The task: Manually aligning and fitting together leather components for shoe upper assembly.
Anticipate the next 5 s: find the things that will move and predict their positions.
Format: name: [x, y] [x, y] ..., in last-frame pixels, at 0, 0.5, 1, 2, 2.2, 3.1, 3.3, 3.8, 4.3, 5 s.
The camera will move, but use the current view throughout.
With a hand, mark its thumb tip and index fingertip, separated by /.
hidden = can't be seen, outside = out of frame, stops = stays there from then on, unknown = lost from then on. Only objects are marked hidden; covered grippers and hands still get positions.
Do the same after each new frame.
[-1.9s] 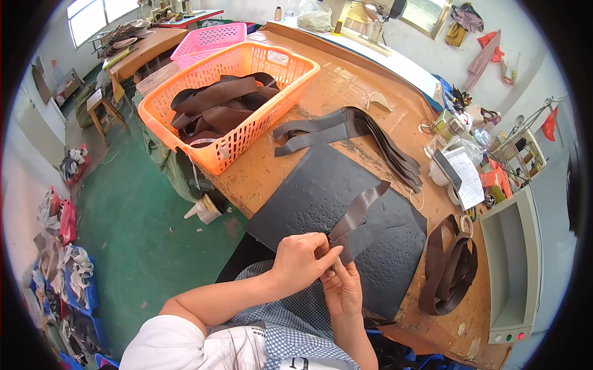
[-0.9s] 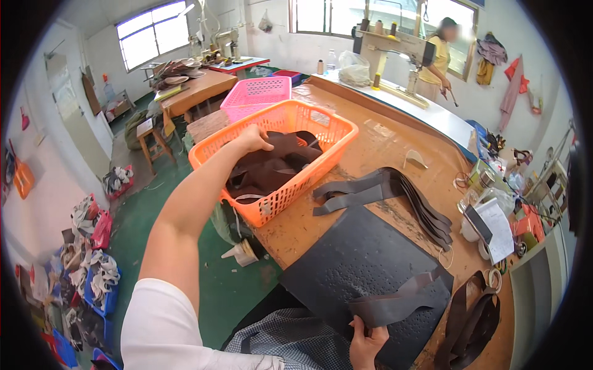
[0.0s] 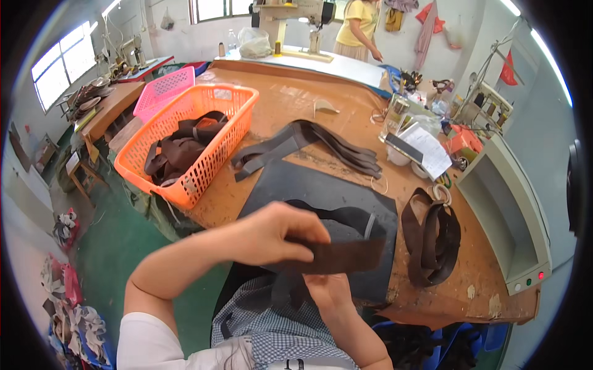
gray-backed leather lining strip: [288, 290] [326, 257] [322, 254] [315, 254] [316, 254] [321, 256] stops
brown leather loop: [341, 248] [333, 269] [335, 265] [335, 263] [337, 263] [332, 264] [328, 266] [322, 269] [320, 267] [313, 261]
left hand: [309, 256]/[324, 239] [306, 284]/[305, 271] [308, 274]/[313, 258] [300, 272]/[296, 262] [302, 275]/[299, 268] [300, 284]/[301, 273] [301, 278]/[302, 266] [296, 282]/[296, 272] [299, 282]/[299, 272] [304, 286]/[302, 278]
right hand: [322, 253]/[316, 238] [334, 278]/[325, 266] [329, 279]/[320, 265] [322, 279]/[332, 263] [329, 279]/[345, 261] [332, 268]/[338, 256] [313, 275]/[319, 262] [334, 266]/[340, 253] [318, 272]/[325, 259] [317, 270]/[328, 261]

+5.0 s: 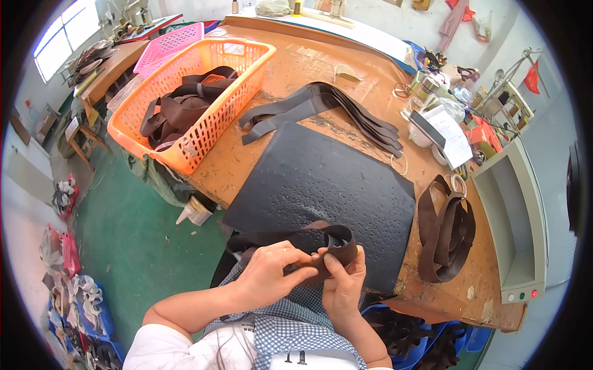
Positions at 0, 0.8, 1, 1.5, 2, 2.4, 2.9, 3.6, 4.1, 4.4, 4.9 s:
gray-backed leather lining strip: [334, 240] [220, 209] [263, 191] [249, 206] [276, 207] stops
brown leather loop: [324, 245] [346, 189] [318, 208] [303, 209] [319, 199] [318, 192] stops
left hand: [312, 272]/[310, 263] [324, 246]/[332, 233] [301, 253]/[303, 244] [312, 235]/[301, 183] [319, 259]/[310, 248] [315, 261]/[311, 254] [313, 260]/[312, 256] [322, 258]/[320, 250] [321, 259]/[317, 247] [318, 258]/[315, 249] [315, 256]/[313, 252]
right hand: [328, 255]/[340, 246] [374, 241]/[400, 221] [336, 245]/[343, 234] [315, 258]/[325, 231] [321, 252]/[331, 237] [342, 243]/[346, 232] [340, 244]/[349, 234] [333, 249]/[338, 242] [339, 248]/[342, 242] [341, 247]/[345, 242] [329, 246]/[346, 228]

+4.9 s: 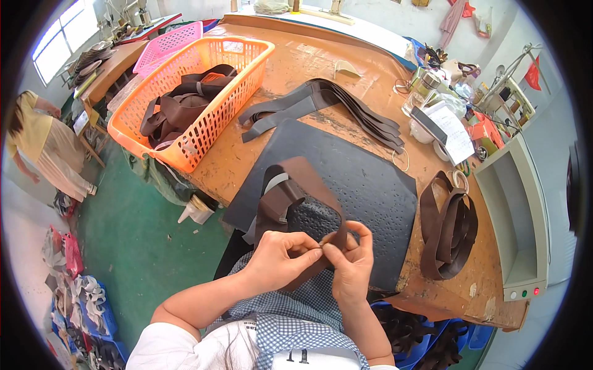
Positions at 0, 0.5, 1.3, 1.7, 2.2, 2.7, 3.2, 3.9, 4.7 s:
gray-backed leather lining strip: [277, 202] [286, 205] [299, 205] [293, 197] [340, 198] [321, 196] [302, 198] [304, 202] [310, 207]
brown leather loop: [317, 192] [344, 195] [347, 197] [345, 208] [335, 220] [322, 222] [320, 224] [317, 222] [323, 225]
left hand: [317, 253]/[315, 250] [308, 259]/[308, 252] [294, 256]/[298, 252] [296, 207]/[303, 216] [303, 219]/[315, 217] [317, 251]/[318, 205] [298, 263]/[305, 244] [304, 256]/[305, 247] [301, 248]/[303, 235]
right hand: [331, 243]/[348, 226] [384, 167]/[377, 164] [310, 253]/[329, 231] [328, 250]/[339, 246] [331, 253]/[343, 239] [317, 262]/[342, 240] [319, 267]/[330, 251] [313, 271]/[322, 268] [318, 269]/[323, 265]

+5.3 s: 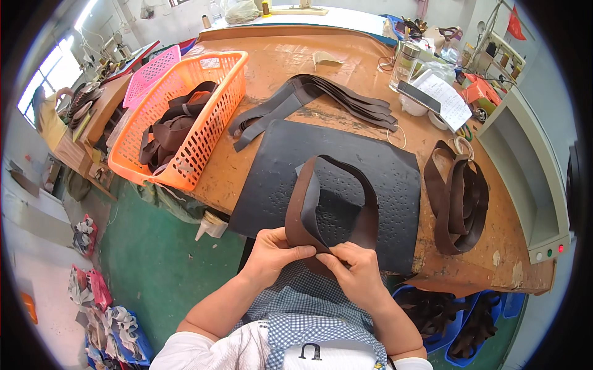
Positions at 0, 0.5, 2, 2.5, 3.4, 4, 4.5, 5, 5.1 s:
gray-backed leather lining strip: [310, 203] [303, 203] [311, 204] [308, 204] [308, 202] [318, 209] [317, 213] [317, 217] hidden
brown leather loop: [329, 217] [325, 224] [330, 226] [328, 230] [331, 232] [332, 234] stops
left hand: [309, 250]/[313, 238] [302, 239]/[303, 227] [314, 245]/[315, 234] [304, 230]/[305, 221] [312, 235]/[312, 227] [309, 230]/[308, 225] [306, 228]/[304, 223] [307, 229]/[307, 224] [298, 221]/[300, 218]
right hand: [322, 257]/[323, 252] [325, 257]/[325, 254] [326, 249]/[326, 244] [322, 256]/[320, 244] [322, 246]/[323, 239] [325, 246]/[328, 247] [324, 249]/[327, 250] [322, 251]/[327, 253] [321, 253]/[325, 255]

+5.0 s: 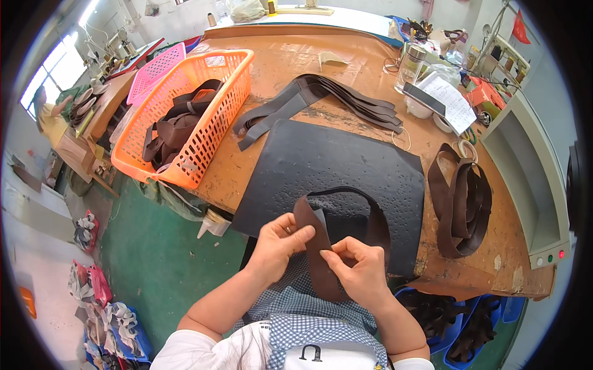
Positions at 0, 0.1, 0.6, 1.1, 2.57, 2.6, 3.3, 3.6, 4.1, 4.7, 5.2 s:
gray-backed leather lining strip: [321, 218] hidden hidden hidden [329, 294] [329, 290] [366, 228] [342, 248] [340, 250] [351, 250] [344, 250]
brown leather loop: [335, 240] [333, 239] [333, 241] [338, 245] [340, 236] [338, 236] [384, 164] [363, 210] [357, 214] stops
left hand: [310, 230]/[311, 225] [301, 222]/[303, 219] [302, 223]/[301, 223] [301, 224]/[299, 223] [312, 224]/[316, 218] [312, 224]/[318, 217] [332, 241]/[344, 230] [316, 263]/[329, 249] [327, 261]/[331, 250] [323, 266]/[335, 252] [328, 270]/[337, 250]
right hand: [325, 253]/[330, 254] [324, 255]/[328, 256] [321, 258]/[324, 260] [323, 258]/[325, 261] [330, 252]/[339, 244] [336, 253]/[348, 241] [392, 226]/[381, 214] [357, 263]/[351, 251] [351, 270]/[346, 252] [368, 242]/[371, 239] [354, 258]/[351, 248]

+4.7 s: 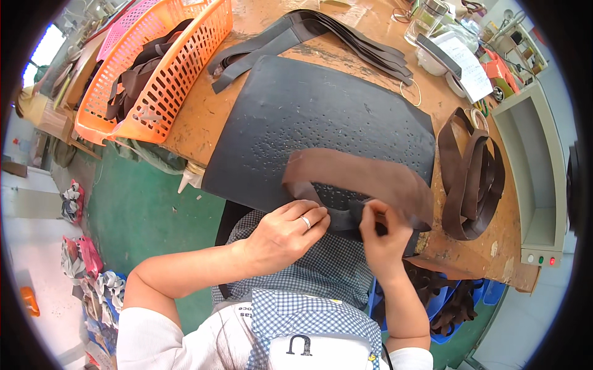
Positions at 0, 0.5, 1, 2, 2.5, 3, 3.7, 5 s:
gray-backed leather lining strip: [344, 218] [335, 217] [331, 219] [330, 217] [312, 211] [317, 210] [322, 217] hidden
left hand: [310, 235]/[325, 220] [315, 239]/[328, 217] [313, 241]/[324, 218] [311, 231]/[318, 222] [296, 191]/[294, 182] [300, 214]/[307, 203] [305, 221]/[314, 210] [303, 236]/[323, 215]
right hand: [364, 210]/[368, 206] [346, 227]/[344, 216] [345, 229]/[340, 216] [339, 237]/[335, 224] [332, 238]/[331, 227] [315, 238]/[316, 216] [324, 241]/[326, 223] [337, 236]/[338, 223]

